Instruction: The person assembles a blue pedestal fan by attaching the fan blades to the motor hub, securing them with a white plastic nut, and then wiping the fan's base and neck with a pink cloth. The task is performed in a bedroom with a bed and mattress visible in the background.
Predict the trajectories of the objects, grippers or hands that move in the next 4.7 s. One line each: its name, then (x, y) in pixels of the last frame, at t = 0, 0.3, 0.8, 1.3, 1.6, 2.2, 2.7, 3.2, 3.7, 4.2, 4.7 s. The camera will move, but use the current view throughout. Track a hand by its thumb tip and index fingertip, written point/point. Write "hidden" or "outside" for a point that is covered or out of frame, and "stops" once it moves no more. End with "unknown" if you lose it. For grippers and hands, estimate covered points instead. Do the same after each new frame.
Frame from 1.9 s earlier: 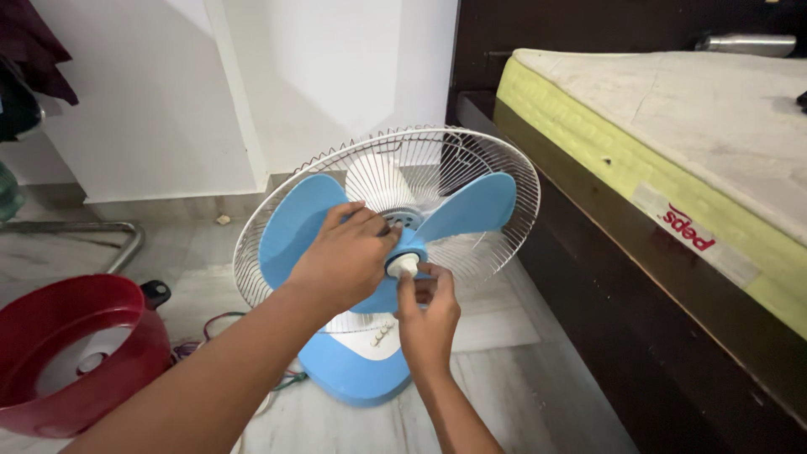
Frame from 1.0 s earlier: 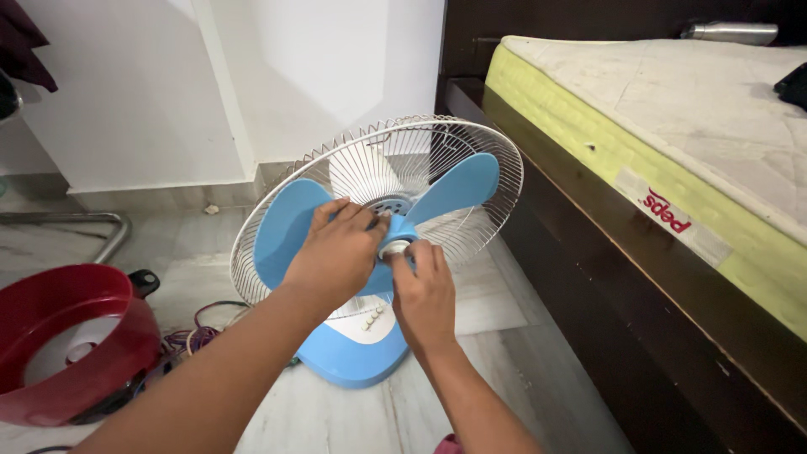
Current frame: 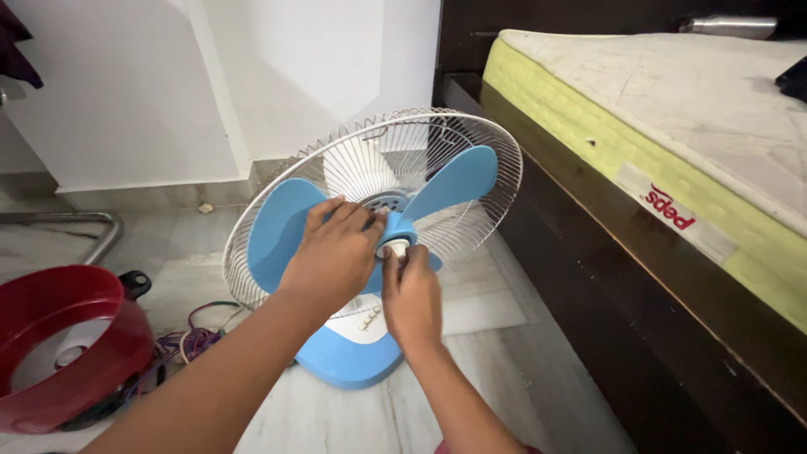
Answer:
white plastic nut: (396, 248) (394, 250) (393, 254) (396, 252) (394, 249) (396, 254) (399, 252) (418, 270) (442, 274) (439, 263) (435, 289)
left hand: (370, 250)/(382, 213) (368, 244)/(384, 215) (365, 247)/(383, 215) (366, 252)/(384, 218) (367, 249)/(383, 214) (367, 251)/(383, 215) (372, 248)/(383, 214) (361, 255)/(388, 213) (424, 294)/(428, 268) (422, 289)/(421, 277) (414, 306)/(412, 294)
right hand: (389, 248)/(395, 262) (414, 249)/(387, 273) (415, 251)/(387, 275) (419, 245)/(393, 268) (408, 248)/(388, 275) (427, 256)/(400, 271) (384, 251)/(408, 246) (410, 288)/(435, 263) (436, 292)/(447, 251) (449, 277)/(461, 245) (456, 295)/(457, 269)

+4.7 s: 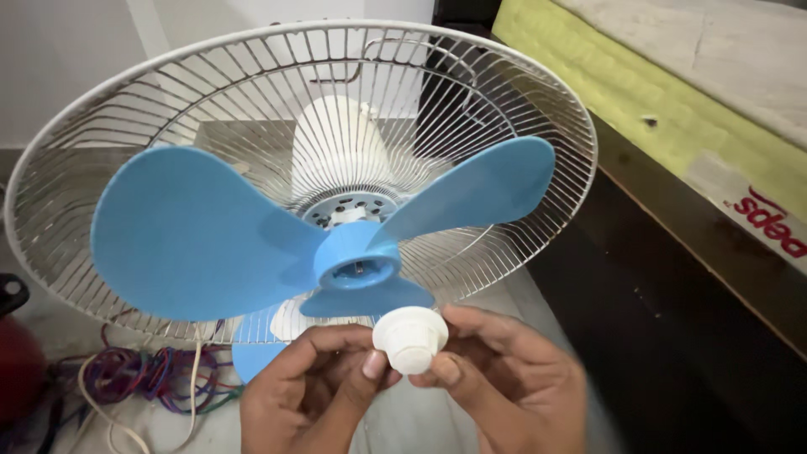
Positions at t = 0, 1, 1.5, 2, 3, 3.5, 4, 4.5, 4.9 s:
white plastic nut: (410, 339) (422, 350) (421, 353) (385, 290) (351, 268) (352, 270) (348, 271) stops
blue three-blade fan propeller: (357, 256) (357, 256) (357, 256) (357, 256) (357, 256) (357, 256) (357, 256) (346, 249) (338, 245)
left hand: (375, 363)/(375, 341) (383, 373)/(374, 336) (388, 363)/(376, 339) (349, 318)/(334, 281) (344, 319)/(339, 276) (339, 321)/(342, 282) (325, 317)/(343, 282) (327, 313)/(366, 290) (321, 322)/(320, 275)
right hand: (441, 361)/(445, 312) (456, 376)/(455, 355) (454, 364)/(456, 351) (378, 315)/(400, 291) (345, 298)/(358, 275) (342, 295)/(374, 263) (341, 287)/(368, 270) (332, 299)/(342, 272) (336, 305)/(346, 267)

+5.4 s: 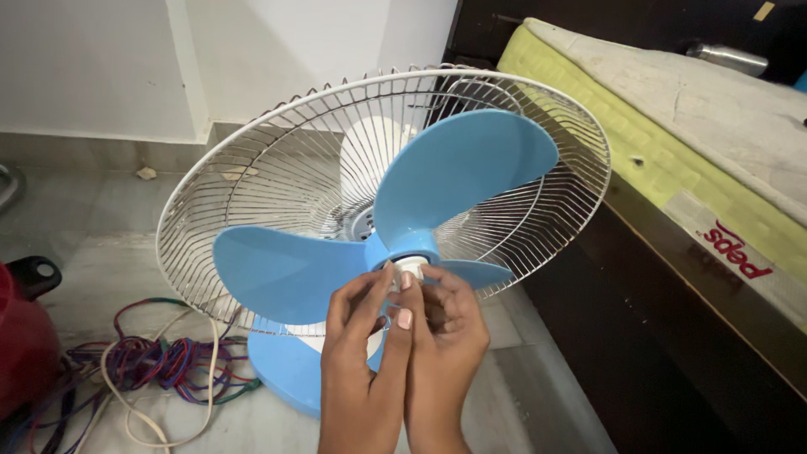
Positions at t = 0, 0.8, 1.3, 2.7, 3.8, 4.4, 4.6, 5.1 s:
left hand: (402, 314)/(393, 268) (412, 321)/(396, 265) (400, 334)/(399, 296) (410, 314)/(417, 273) (400, 295)/(390, 291) (403, 304)/(385, 289) (403, 305)/(381, 283) (399, 303)/(381, 277)
right hand: (404, 288)/(418, 273) (403, 296)/(417, 271) (409, 302)/(412, 279) (439, 290)/(405, 291) (412, 278)/(412, 281) (409, 283)/(416, 279) (411, 283)/(416, 280) (398, 289)/(419, 278)

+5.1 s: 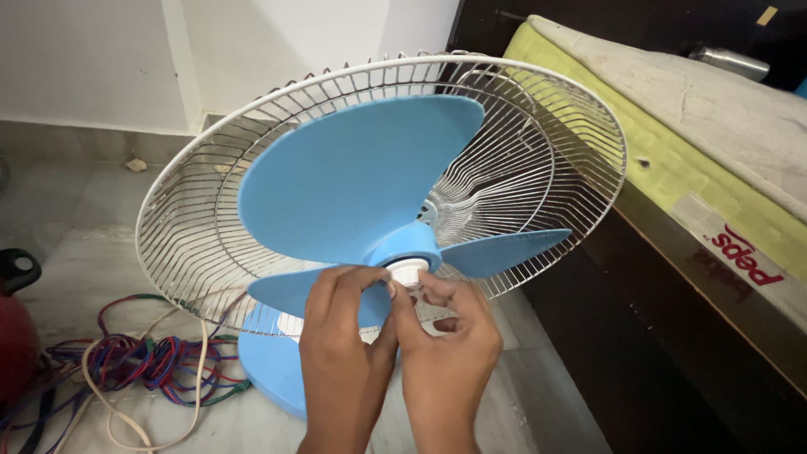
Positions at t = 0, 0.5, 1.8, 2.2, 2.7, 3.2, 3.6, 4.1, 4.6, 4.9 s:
left hand: (397, 304)/(378, 276) (402, 296)/(396, 301) (411, 302)/(406, 279) (403, 300)/(400, 272) (410, 293)/(392, 279) (407, 291)/(403, 291) (402, 293)/(419, 296) (398, 300)/(382, 288) (406, 304)/(385, 289) (403, 305)/(385, 288)
right hand: (395, 289)/(417, 278) (428, 287)/(401, 303) (426, 281)/(402, 291) (434, 283)/(411, 297) (430, 268)/(415, 263) (434, 271)/(404, 277) (431, 273)/(401, 289) (409, 280)/(408, 295) (399, 280)/(422, 283) (397, 290)/(422, 285)

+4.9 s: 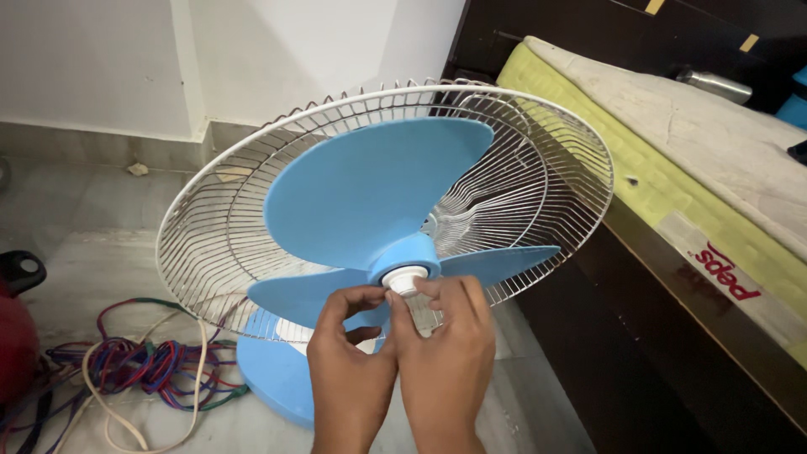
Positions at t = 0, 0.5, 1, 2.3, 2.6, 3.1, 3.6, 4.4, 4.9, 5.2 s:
left hand: (401, 312)/(383, 295) (404, 302)/(401, 303) (390, 294)/(421, 294) (390, 329)/(394, 280) (394, 327)/(391, 279) (398, 296)/(419, 304) (400, 295)/(422, 301) (393, 290)/(424, 303) (364, 284)/(400, 302) (369, 283)/(398, 309)
right hand: (395, 297)/(419, 293) (436, 309)/(441, 260) (427, 318)/(431, 258) (402, 292)/(418, 289) (439, 300)/(435, 254) (417, 301)/(402, 261) (445, 316)/(420, 255) (427, 296)/(420, 294) (396, 287)/(415, 302) (398, 295)/(426, 297)

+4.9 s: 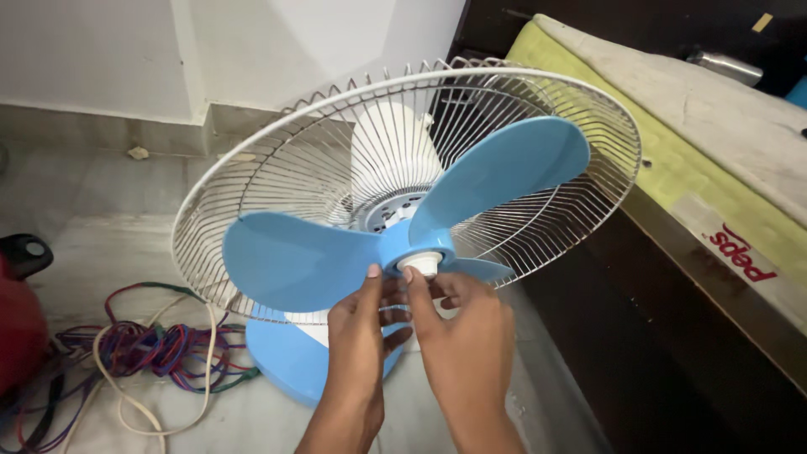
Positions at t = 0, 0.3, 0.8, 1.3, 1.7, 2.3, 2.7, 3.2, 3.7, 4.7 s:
left hand: (374, 270)/(411, 287) (379, 268)/(409, 295) (363, 283)/(396, 292) (417, 275)/(415, 281) (398, 280)/(431, 279) (393, 298)/(412, 302) (399, 301)/(405, 248) (389, 310)/(403, 255) (431, 292)/(420, 302) (395, 289)/(425, 294)
right hand: (408, 273)/(427, 288) (409, 280)/(438, 283) (421, 289)/(440, 268) (439, 301)/(457, 238) (435, 310)/(455, 242) (426, 293)/(436, 284) (409, 287)/(424, 287) (420, 295)/(429, 280) (452, 306)/(445, 246) (434, 306)/(446, 283)

